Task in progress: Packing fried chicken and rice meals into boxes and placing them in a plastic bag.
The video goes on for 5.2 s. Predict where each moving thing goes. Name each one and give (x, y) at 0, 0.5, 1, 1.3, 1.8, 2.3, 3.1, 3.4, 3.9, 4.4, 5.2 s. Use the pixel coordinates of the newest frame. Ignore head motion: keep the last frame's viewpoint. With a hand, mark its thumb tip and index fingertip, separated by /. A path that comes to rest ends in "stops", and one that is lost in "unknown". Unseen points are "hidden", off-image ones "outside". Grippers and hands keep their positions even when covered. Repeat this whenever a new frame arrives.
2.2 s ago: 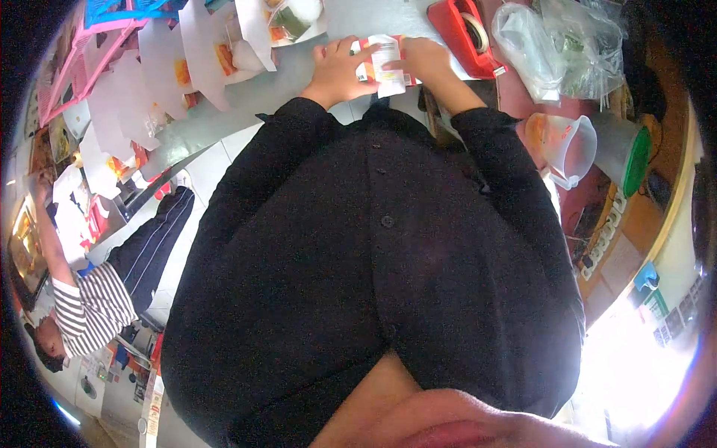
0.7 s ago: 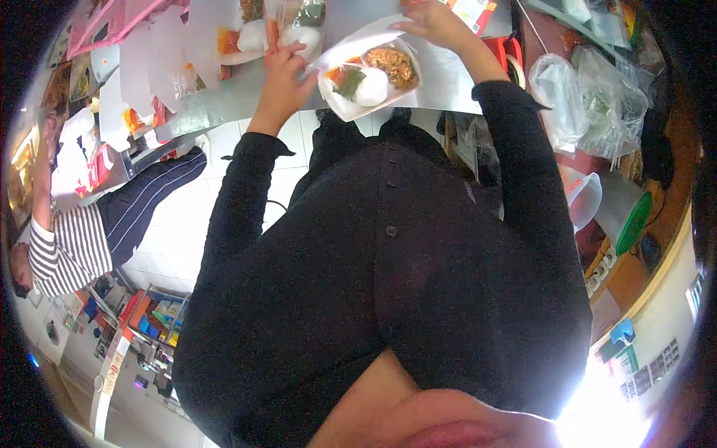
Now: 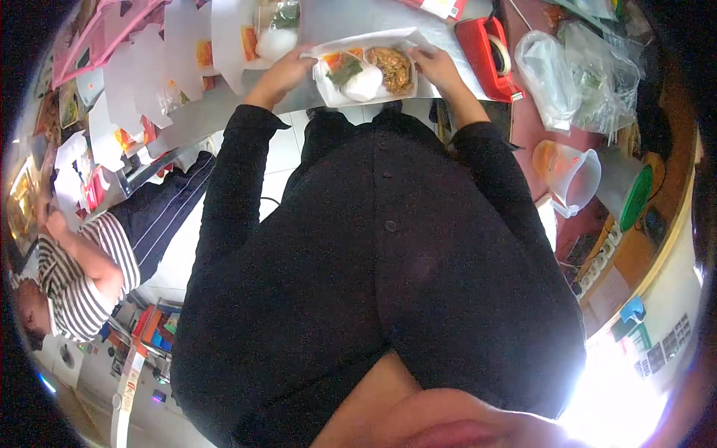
red chicken meal box: (367, 74) (369, 79) (373, 67) (388, 41) (391, 41) (403, 45) outside outside stops
red chicken meal box: (274, 31) (274, 31) (274, 31) (274, 31) (274, 31) (274, 31) (270, 32) (321, 65) (336, 68) (336, 76) (378, 46)
left hand: (316, 58)/(315, 52) (329, 77)/(337, 61) (355, 91)/(346, 50) (361, 69)/(369, 37) (369, 61)/(395, 59) (399, 73)/(413, 45) (284, 62)/(279, 65) (287, 87)/(267, 83) (285, 36)/(284, 31) (322, 106)/(304, 64) (361, 73)/(385, 64)
right hand: (408, 54)/(414, 50) (418, 64)/(420, 43) (401, 94)/(413, 45) (417, 72)/(405, 48) (507, 80)/(513, 77) (468, 97)/(464, 100) (414, 17)/outside (363, 15)/outside (365, 20)/(361, 13) (373, 95)/(368, 50) (507, 86)/(511, 79)

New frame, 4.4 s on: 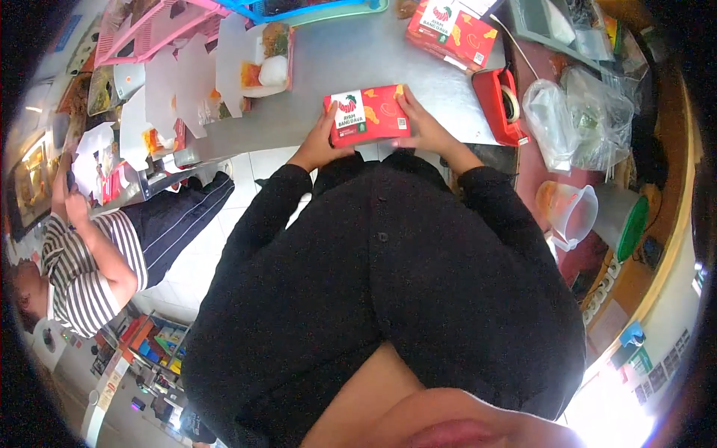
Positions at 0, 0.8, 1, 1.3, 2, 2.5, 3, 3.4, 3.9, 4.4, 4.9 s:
red chicken meal box: (367, 114) (410, 92) (414, 90) (431, 98) (438, 84) stops
red chicken meal box: (270, 59) (270, 59) (270, 59) (270, 59) (263, 65) (305, 109) (302, 114) (305, 123) (310, 121) stops
left hand: (351, 141)/(339, 99) (388, 114)/(410, 108) (390, 110)/(413, 96) (422, 119)/(434, 89) (287, 90)/(281, 95) (275, 123)/(236, 120) (276, 81)/(276, 75) (282, 104)/(286, 100) (286, 118)/(296, 107) (283, 111)/(295, 105) (289, 120)/(298, 112)
right hand: (398, 135)/(397, 93) (515, 131)/(519, 125) (512, 149)/(516, 151) (455, 121)/(455, 123) (415, 113)/(414, 73) (345, 68)/(353, 26) (337, 55)/(334, 52) (360, 97)/(365, 90) (377, 104)/(381, 100) (364, 109)/(374, 108) (367, 117)/(368, 96)

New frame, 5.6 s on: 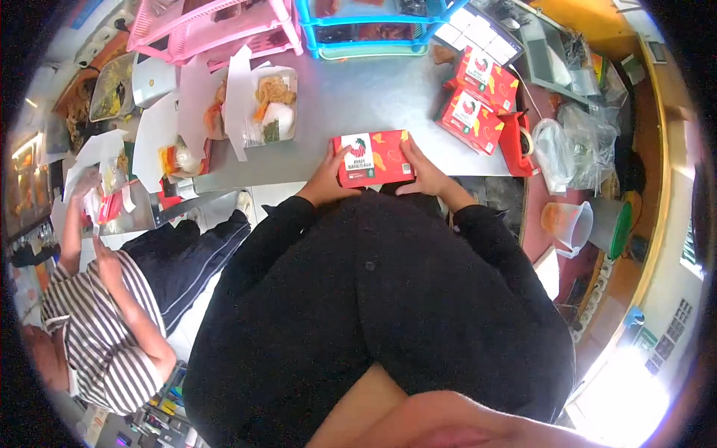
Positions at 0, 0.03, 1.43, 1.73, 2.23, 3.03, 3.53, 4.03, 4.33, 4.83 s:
red chicken meal box: (373, 158) (375, 157) (408, 134) (405, 131) (432, 122) (485, 117) stops
red chicken meal box: (271, 108) (271, 108) (271, 108) (271, 108) (270, 106) (354, 147) (349, 147) (349, 143) (353, 144) (357, 137)
left hand: (357, 183)/(350, 144) (358, 186)/(351, 144) (397, 153)/(406, 129) (400, 150)/(412, 130) (278, 135)/(275, 137) (312, 141)/(307, 142) (304, 122)/(277, 109) (320, 110)/(318, 102) (331, 153)/(325, 128) (317, 132)/(326, 116)
right hand: (398, 181)/(400, 139) (399, 183)/(401, 139) (481, 172)/(477, 175) (413, 154)/(423, 153) (432, 154)/(439, 108) (382, 121)/(382, 120) (396, 123)/(406, 114) (390, 111)/(385, 102) (386, 149)/(385, 122) (382, 149)/(378, 124)

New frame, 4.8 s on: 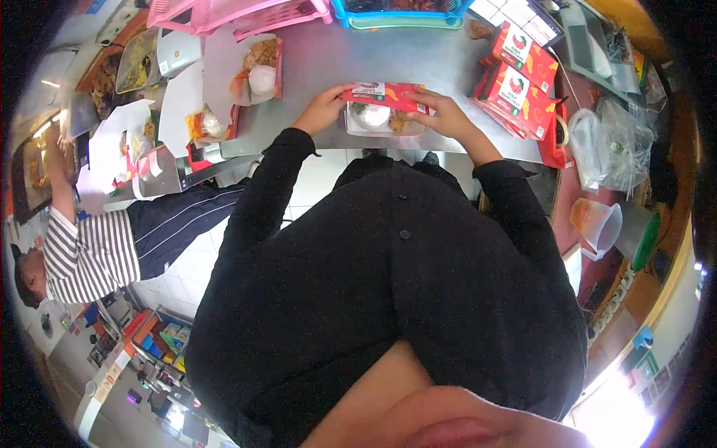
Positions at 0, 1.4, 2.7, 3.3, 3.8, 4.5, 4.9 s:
red chicken meal box: (384, 108) (391, 104) (401, 118) (439, 48) stops
red chicken meal box: (259, 72) (259, 72) (259, 72) (329, 122) (358, 110) (359, 115) (372, 114)
left hand: (345, 101)/(355, 86) (376, 131)/(388, 114) (338, 106)/(331, 95) (309, 132)/(290, 125) (323, 75)/(322, 66) (350, 141)/(342, 103) (360, 148)/(355, 109)
right hand: (411, 121)/(408, 96) (553, 157)/(556, 154) (403, 140)/(386, 96) (368, 79)/(375, 50) (394, 68)/(396, 60) (395, 135)/(387, 99) (421, 138)/(418, 115)

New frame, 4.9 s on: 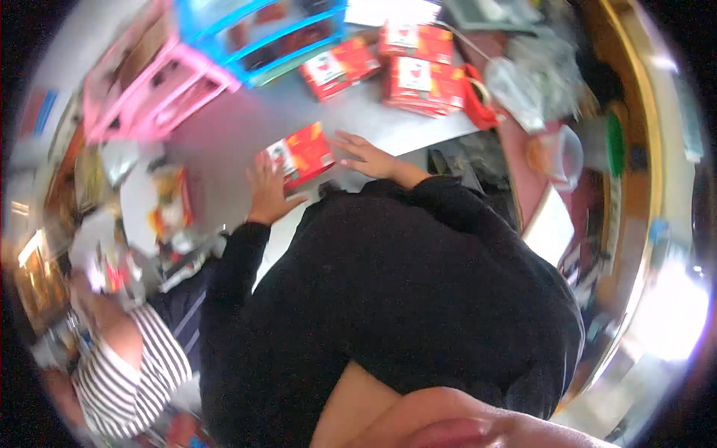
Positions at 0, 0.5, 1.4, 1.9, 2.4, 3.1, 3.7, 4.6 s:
red chicken meal box: (297, 156) (314, 140) (315, 155) (313, 113) (327, 52) stops
red chicken meal box: (170, 202) (170, 202) (170, 202) (170, 202) (272, 183) (295, 171) (293, 168) (306, 168)
left hand: (302, 190)/(283, 156) (310, 167)/(316, 147) (318, 175)/(309, 148) (186, 217)/(184, 219) (253, 204)/(249, 202) (257, 185)/(260, 184) (255, 177)/(250, 172) (280, 185)/(278, 166)
right hand: (351, 159)/(341, 139) (494, 126)/(494, 127) (336, 170)/(319, 137) (314, 130)/(291, 88) (290, 141)/(294, 127) (323, 149)/(326, 139) (325, 134)/(328, 116) (343, 157)/(323, 140)

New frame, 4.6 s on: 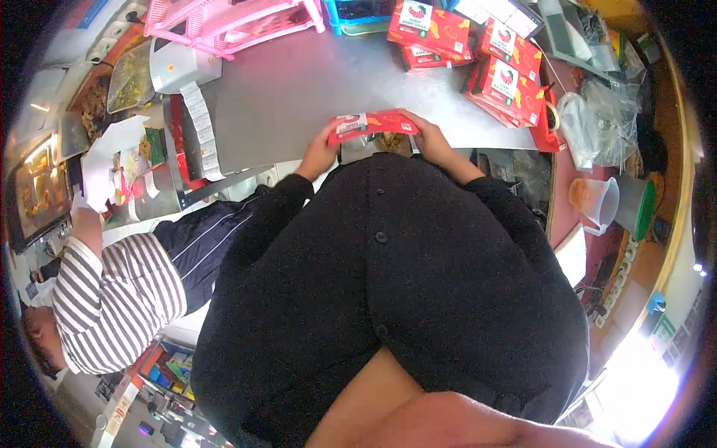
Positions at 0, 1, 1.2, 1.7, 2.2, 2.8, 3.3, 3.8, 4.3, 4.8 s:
red chicken meal box: (512, 87) (512, 87) (512, 87) (512, 87) (512, 87) (512, 87) (512, 87) (512, 87) (515, 95) (484, 120)
red chicken meal box: (374, 132) (386, 114) (385, 111) (390, 104) (403, 104) (383, 114) (398, 114) stops
left hand: (342, 142)/(345, 122) (372, 143)/(378, 120) (365, 140)/(376, 123) (363, 128)/(376, 111) (394, 125)/(400, 100) (379, 142)/(382, 120) (430, 71)/(432, 59) (421, 68)/(424, 61) (462, 78)/(454, 76) (437, 128)/(430, 123)
right hand: (414, 132)/(400, 111) (416, 138)/(406, 122) (536, 133)/(537, 127) (545, 155)/(547, 158) (411, 119)/(412, 126) (430, 79)/(453, 64) (436, 70)/(432, 73) (426, 74)/(418, 79) (517, 107)/(508, 99) (493, 119)/(481, 109)

